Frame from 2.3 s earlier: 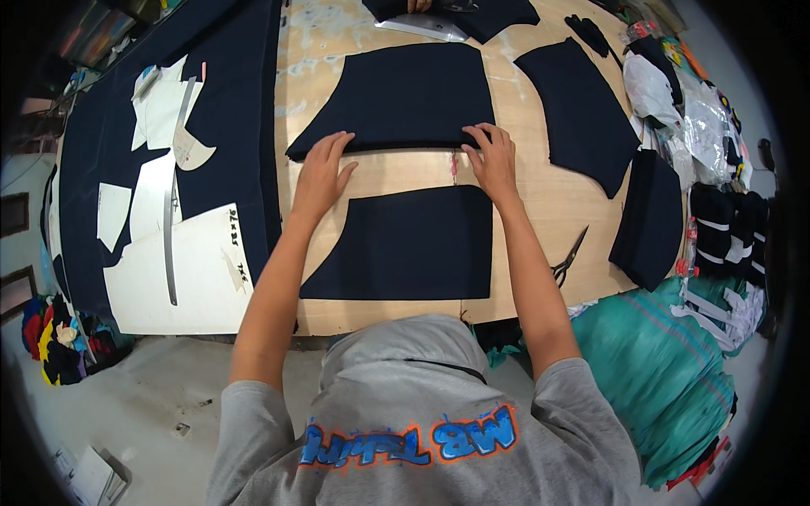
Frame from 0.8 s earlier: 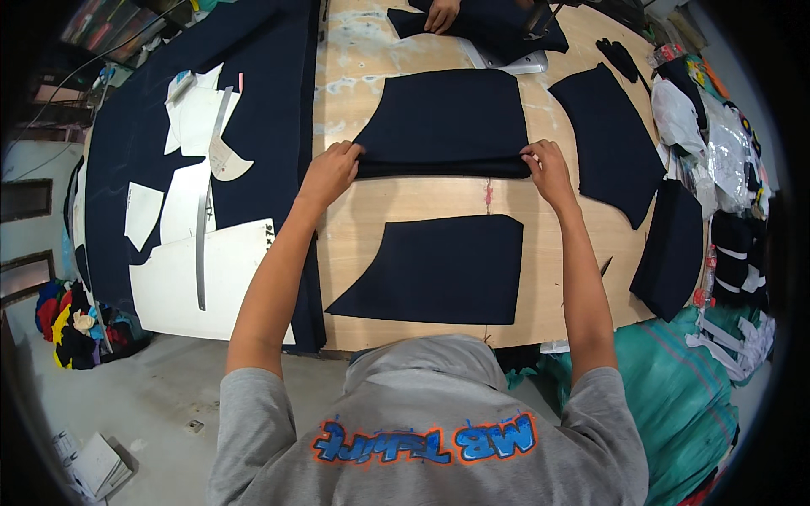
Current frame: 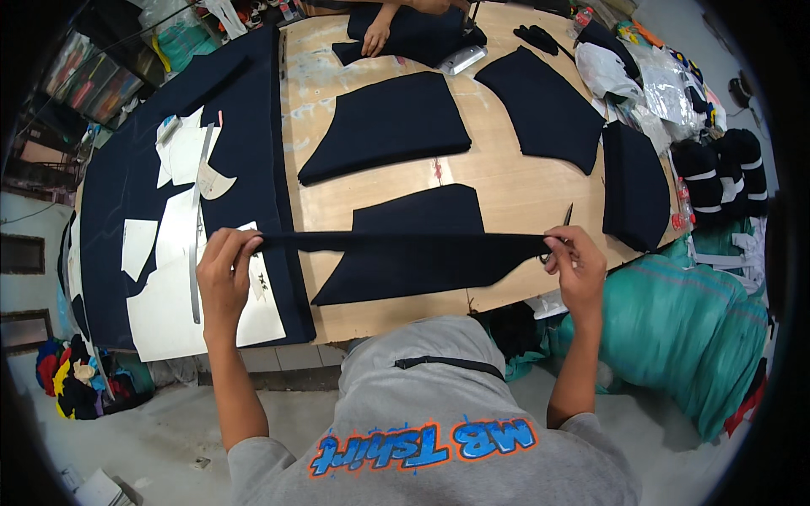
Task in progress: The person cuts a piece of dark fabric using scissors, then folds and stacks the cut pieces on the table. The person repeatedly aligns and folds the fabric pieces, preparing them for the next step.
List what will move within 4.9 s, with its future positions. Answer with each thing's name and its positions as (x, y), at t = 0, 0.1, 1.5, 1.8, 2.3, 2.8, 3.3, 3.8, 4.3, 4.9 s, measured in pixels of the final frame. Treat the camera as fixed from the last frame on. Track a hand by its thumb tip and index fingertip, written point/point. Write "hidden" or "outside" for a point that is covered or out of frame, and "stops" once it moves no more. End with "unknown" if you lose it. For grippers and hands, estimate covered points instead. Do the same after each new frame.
single navy fabric panel: (411, 257) (409, 289) (412, 244) stops
left hand: (256, 236)/(255, 233) (272, 254)/(269, 254) (329, 289)/(326, 279) (326, 291)/(322, 278) (329, 298)/(325, 287) (348, 298)/(345, 284) (395, 276)/(385, 250) (355, 294)/(338, 273) (386, 251)/(377, 227) (368, 168)/(368, 146)
right hand: (547, 239)/(547, 236) (532, 250)/(532, 248) (485, 272)/(489, 275) (484, 275)/(488, 278) (485, 273)/(490, 275) (467, 270)/(473, 261) (414, 272)/(416, 246) (479, 253)/(493, 232) (468, 226)/(478, 204) (432, 156)/(422, 138)

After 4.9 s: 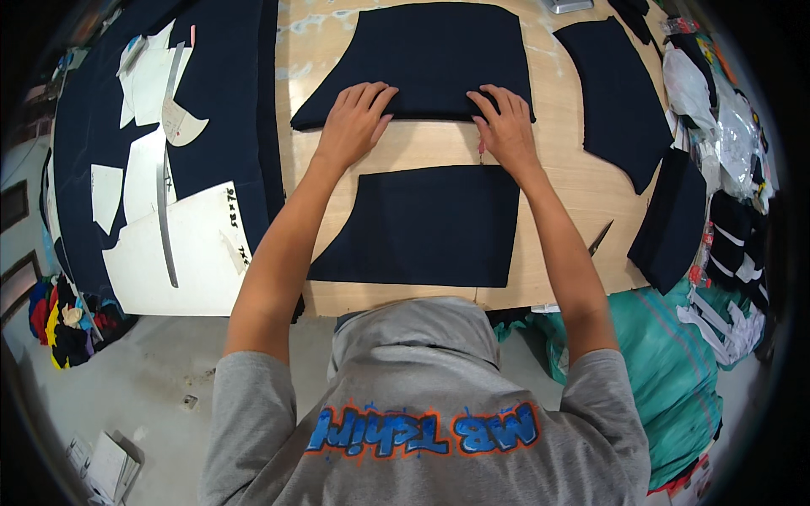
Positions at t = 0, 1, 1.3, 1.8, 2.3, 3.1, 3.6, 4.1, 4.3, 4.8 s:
stack of navy fabric panels: (428, 63) (432, 61) (434, 60) (432, 58) outside (592, 398) (602, 494) (625, 495) (633, 499) (660, 475)
left hand: (389, 115)/(394, 89) (405, 111)/(414, 80) (360, 116)/(382, 78) (326, 108)/(332, 76) (271, 11)/(271, 8) (342, 397)/(333, 384) (371, 427)/(400, 457) (426, 401)/(428, 408) (441, 388)/(449, 401) (419, 340)/(416, 345)
right hand: (477, 117)/(470, 92) (499, 92)/(493, 70) (524, 108)/(498, 84) (530, 100)/(515, 78) (613, 31)/(602, 7) (749, 347)/(758, 312) unknown

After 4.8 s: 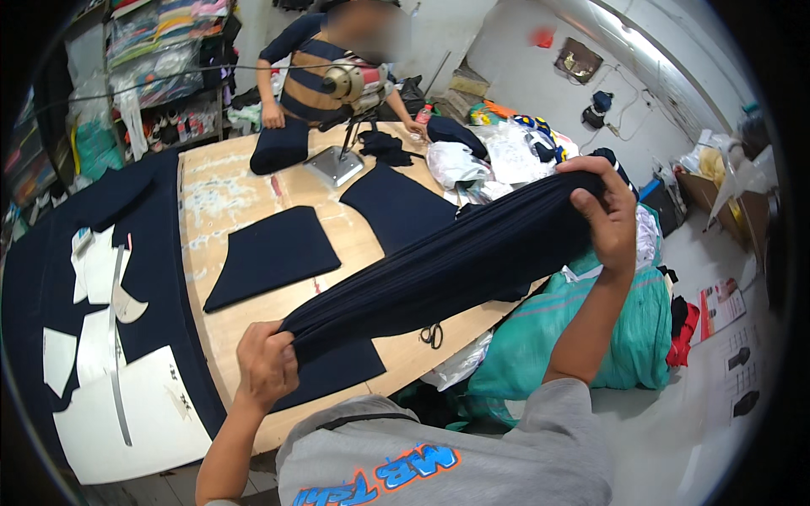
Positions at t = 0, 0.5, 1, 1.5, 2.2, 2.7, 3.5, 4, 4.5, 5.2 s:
stack of navy fabric panels: (449, 268) (403, 275) (375, 288) (300, 303) (167, 341) (188, 349) (260, 369) (316, 390) (319, 408) (322, 417)
left hand: (290, 342)/(287, 339) (213, 357)/(182, 351) (217, 349)/(202, 318) (165, 310)/(137, 285) unknown
right hand: (571, 193)/(564, 166) (520, 220)/(512, 201) (495, 241)/(486, 224) (425, 290)/(423, 277) (311, 368)/(310, 336) (300, 373)/(298, 317) (391, 333)/(373, 319) (459, 342)/(431, 325) (447, 367)/(426, 355) (444, 375)/(429, 363)

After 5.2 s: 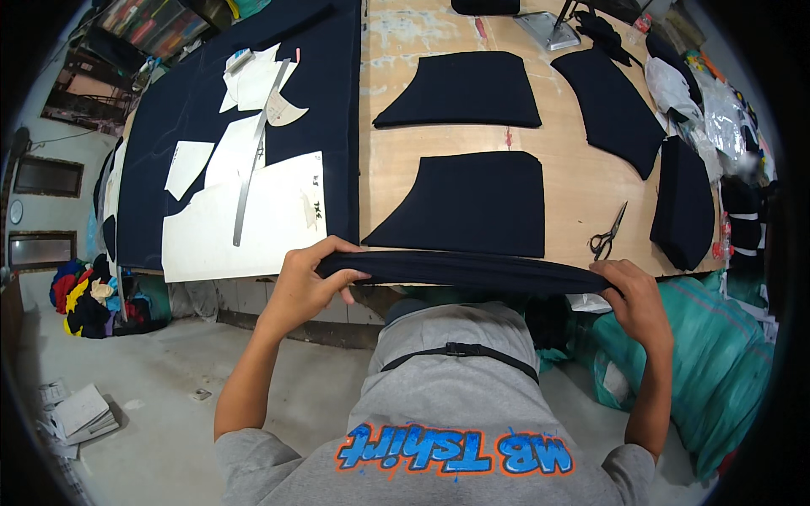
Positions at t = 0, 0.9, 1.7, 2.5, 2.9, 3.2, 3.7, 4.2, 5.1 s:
stack of navy fabric panels: (466, 272) (471, 72) (461, 89) (466, 91) (465, 92) (461, 94) (472, 81) (481, 180) (472, 203)
left hand: (356, 273)/(356, 259) (352, 61)/(354, 50) (384, 118)/(387, 113) (387, 106)/(388, 117) (393, 100)/(384, 115) (403, 106)/(387, 121) (399, 74)/(386, 91) (390, 184)/(383, 191) (404, 205)/(386, 206)
right hand: (605, 293)/(599, 271) (603, 105)/(589, 86) (532, 131)/(521, 109) (543, 105)/(545, 109) (519, 97)/(537, 112) (515, 93)/(530, 109) (532, 68)/(537, 80) (563, 184)/(563, 184) (533, 205)/(548, 207)

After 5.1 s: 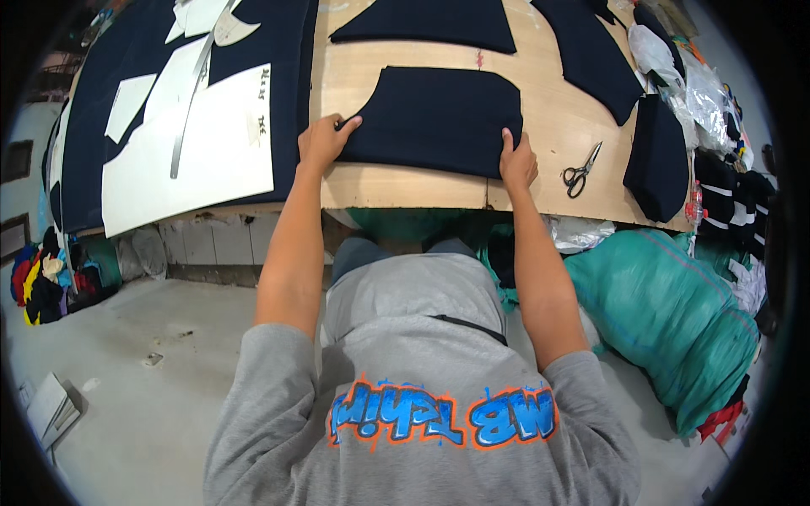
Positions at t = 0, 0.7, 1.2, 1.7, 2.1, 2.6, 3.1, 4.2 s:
left hand: (361, 120)/(339, 124) (362, 111)/(338, 119) (360, 123)/(338, 133) (356, 122)/(334, 137) (350, 122)/(331, 138) (353, 120)/(332, 137) (334, 139)/(331, 150) (336, 135)/(316, 150)

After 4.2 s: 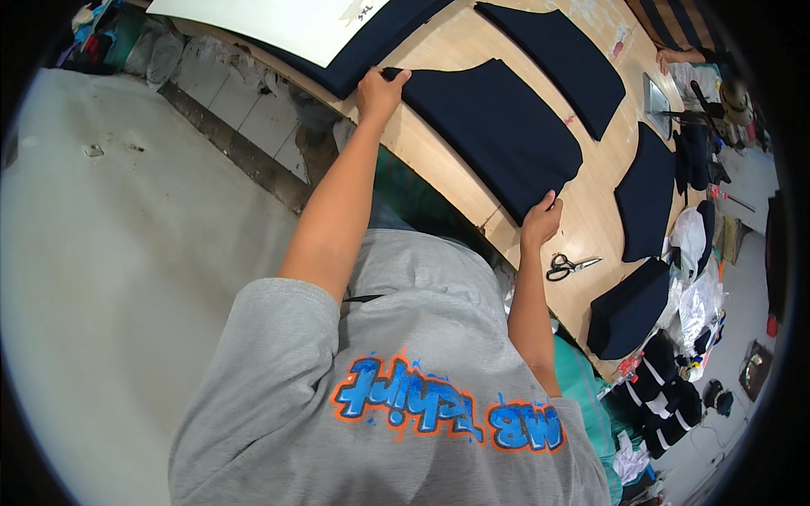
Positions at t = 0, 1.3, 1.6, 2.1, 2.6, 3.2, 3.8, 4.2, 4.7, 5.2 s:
stack of navy fabric panels: (504, 134) (509, 136) (509, 136) (509, 136) (521, 135) (510, 137) (503, 138) stops
left hand: (409, 74)/(380, 73) (485, 152)/(498, 127) (510, 175)/(524, 147) (500, 165)/(511, 145) (522, 144)/(499, 152) (523, 148)/(506, 155) (512, 157)/(495, 163) (515, 160)/(498, 164) (543, 167)/(522, 162) (517, 163)/(528, 135)
right hand: (551, 190)/(546, 199) (565, 175)/(576, 172) (537, 189)/(539, 188) (529, 163)/(547, 151) (518, 177)/(532, 162) (553, 157)/(553, 161) (549, 142)/(563, 125) (555, 139)/(557, 118) (577, 144)/(582, 137) (562, 166)/(586, 157)

